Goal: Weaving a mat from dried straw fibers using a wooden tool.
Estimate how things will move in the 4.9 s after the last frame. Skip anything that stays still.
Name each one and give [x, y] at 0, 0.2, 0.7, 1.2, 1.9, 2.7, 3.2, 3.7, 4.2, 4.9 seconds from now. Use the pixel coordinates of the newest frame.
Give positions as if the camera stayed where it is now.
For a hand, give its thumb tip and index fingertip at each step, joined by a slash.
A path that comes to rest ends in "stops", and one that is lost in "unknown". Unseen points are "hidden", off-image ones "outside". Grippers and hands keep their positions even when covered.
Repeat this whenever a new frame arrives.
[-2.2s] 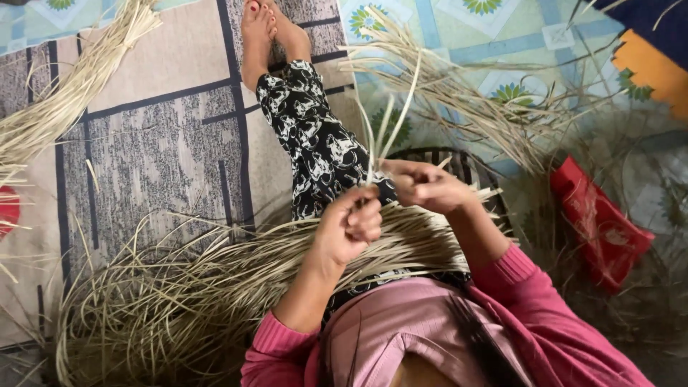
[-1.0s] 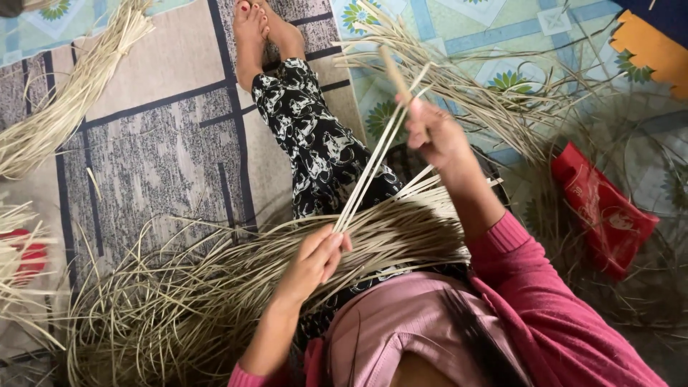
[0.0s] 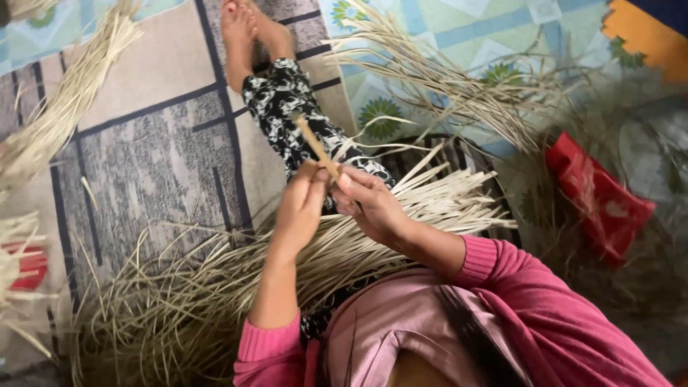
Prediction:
flat wooden tool: [327, 161] [322, 160] [408, 91] [388, 97] [312, 182] [515, 0] [353, 157] [328, 180] [327, 172] [376, 95]
few long straw strands: [335, 161] [333, 167] [336, 170] [330, 175] [319, 197] [289, 178] [332, 167] [340, 175] [357, 165] [369, 155]
left hand: [323, 173]/[331, 177] [328, 176]/[334, 189] [278, 223]/[289, 234] [264, 241]/[272, 246] [308, 204]/[318, 203] [274, 205]/[279, 212] [325, 178]/[333, 187] [334, 193]/[343, 189] [337, 188]/[344, 182] [352, 194]/[358, 196]
right hand: [341, 177]/[327, 165] [342, 175]/[326, 161] [423, 101]/[394, 96] [404, 117]/[385, 105] [329, 192]/[310, 181] outside/[503, 3] [378, 164]/[364, 160] [349, 186]/[332, 182] [340, 185]/[337, 175] [382, 111]/[380, 107]

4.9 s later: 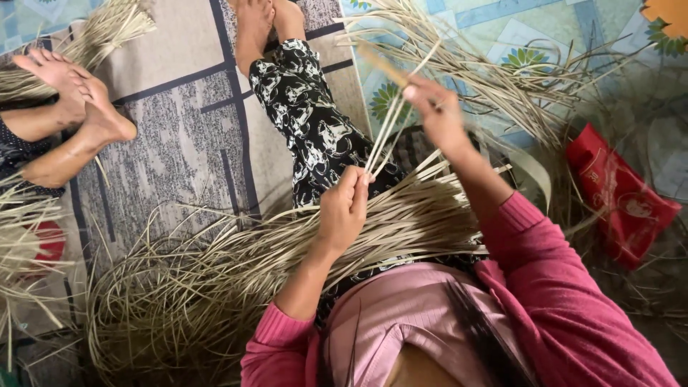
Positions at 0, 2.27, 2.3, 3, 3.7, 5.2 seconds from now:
flat wooden tool: [396, 75] [466, 58] [454, 72] [340, 167] [428, 53] [332, 144]
few long straw strands: [385, 140] [352, 145] [352, 145] [376, 155] [392, 137] [353, 177]
left hand: [365, 181]/[372, 183] [342, 164]/[352, 169] [342, 162]/[352, 168] [352, 181]/[360, 177] [347, 199]/[354, 204] [354, 186]/[357, 175]
right hand: [401, 93]/[400, 88] [482, 72]/[482, 92] [472, 82]/[464, 102] [353, 181]/[347, 177] [444, 74]/[438, 68] [345, 165]/[358, 171]

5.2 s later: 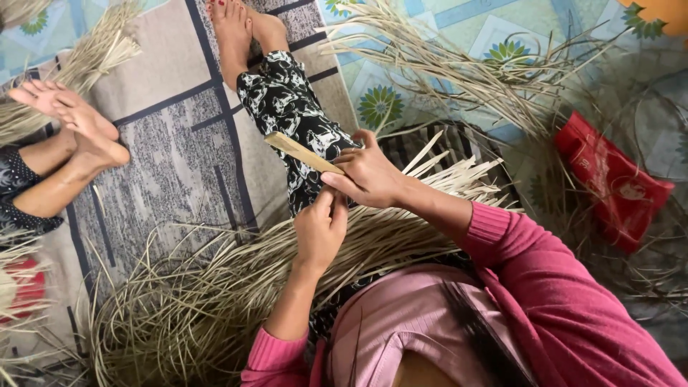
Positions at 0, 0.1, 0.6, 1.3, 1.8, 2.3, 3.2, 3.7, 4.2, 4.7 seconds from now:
flat wooden tool: [314, 160] [315, 157] [383, 63] [322, 116] [318, 117] [422, 31] [315, 126] [408, 14] [285, 159] [372, 43]
few long straw strands: [338, 191] [338, 189] [367, 151] [228, 142] [238, 147] [334, 174] [263, 201] [320, 178] [306, 186] [330, 176]
left hand: [339, 200]/[342, 189] [339, 198]/[343, 190] [336, 208]/[341, 210] [343, 156]/[345, 158] [338, 163]/[338, 165] [306, 188]/[304, 181] [320, 194]/[323, 185] [305, 202]/[309, 211] [312, 195]/[319, 200] [282, 243]/[292, 251]
right hand: [328, 181]/[342, 184] [326, 178]/[339, 181] [393, 60]/[380, 27] [324, 121]/[339, 145] [326, 132]/[354, 135] [418, 44]/[427, 27] [331, 147]/[350, 150] [411, 33]/[412, 41] [296, 175]/[311, 166] [371, 58]/[387, 75]

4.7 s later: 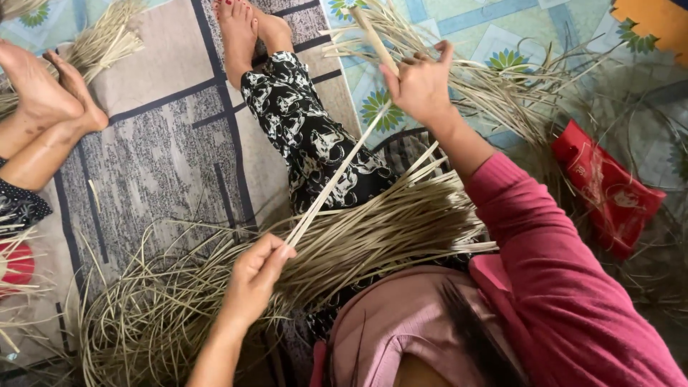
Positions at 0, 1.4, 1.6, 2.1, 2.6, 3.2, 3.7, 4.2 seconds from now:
flat wooden tool: [381, 51] [391, 62] [360, 135] [314, 164] [329, 131] [423, 25] [325, 146] [327, 160]
few long straw strands: [335, 181] [350, 184] [308, 206] [338, 196] [358, 182] [385, 145] [345, 180] [349, 186]
left hand: [285, 246]/[295, 255] [293, 254]/[300, 263] [249, 234]/[237, 227] [338, 203]/[349, 194] [352, 196]/[361, 200] [338, 212]/[345, 217] [348, 185]/[357, 184] [348, 196]/[357, 185]
right hand: [380, 65]/[394, 82] [389, 73]/[403, 75] [357, 129]/[351, 117] [324, 180]/[345, 178] [330, 145]/[343, 143] [422, 28]/[452, 61] [336, 166]/[353, 174] [333, 171]/[351, 167]

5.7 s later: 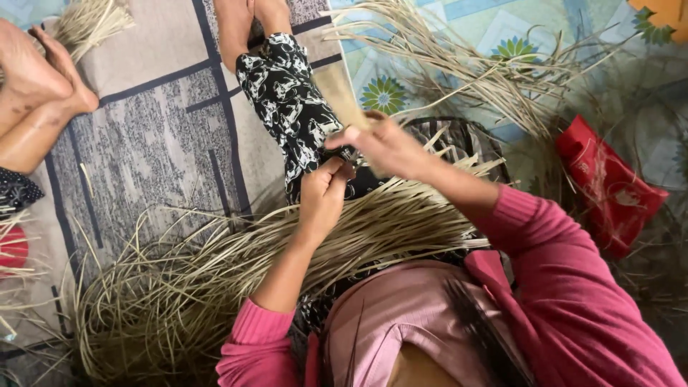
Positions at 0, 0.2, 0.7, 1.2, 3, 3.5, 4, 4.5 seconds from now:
flat wooden tool: [353, 120] [334, 121] [332, 123] [437, 20] hidden [354, 149] [340, 135] [335, 107]
few long straw strands: [346, 157] [345, 162] [347, 165] [347, 151] [336, 150] [350, 164] [307, 181] [301, 179]
left hand: [347, 168]/[355, 181] [347, 173]/[357, 183] [348, 175]/[359, 184] [336, 172]/[346, 179] [324, 166]/[323, 167] [343, 166]/[342, 157] [355, 169]/[352, 170] [354, 168]/[356, 163]
right hand: [354, 128]/[331, 141] [338, 140]/[349, 168] [336, 146]/[343, 133] [432, 36]/[413, 34] [447, 26]/[426, 23] [326, 143]/[352, 158] [331, 150]/[349, 148] [332, 121]/[349, 121]

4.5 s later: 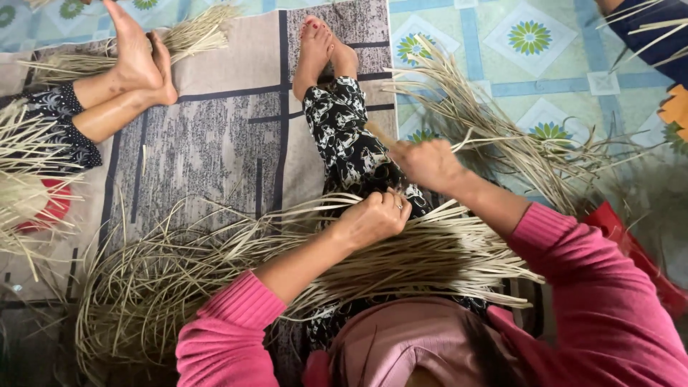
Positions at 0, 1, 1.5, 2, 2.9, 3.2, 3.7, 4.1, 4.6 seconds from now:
flat wooden tool: [389, 145] [414, 188] [408, 200] [386, 169] [489, 103] [410, 143] [394, 167] [451, 108] [423, 138]
few long straw strands: [344, 200] [364, 205] [355, 216] [395, 201] [396, 184] [396, 182] [399, 186] [432, 165] [401, 165]
left hand: [391, 201]/[394, 197] [413, 210]/[412, 208] [409, 216]/[409, 211] [390, 214]/[391, 210] [323, 222]/[309, 227] [371, 191]/[363, 159] [403, 196]/[409, 198] [414, 190]/[413, 196] [390, 180]/[390, 181]
right hand: [384, 156]/[397, 160] [393, 182]/[413, 199] [394, 202]/[415, 212] [380, 177]/[401, 184] [481, 111]/[492, 133] [401, 149]/[418, 145] [396, 175]/[416, 177] [447, 110]/[456, 114] [424, 151]/[424, 151]

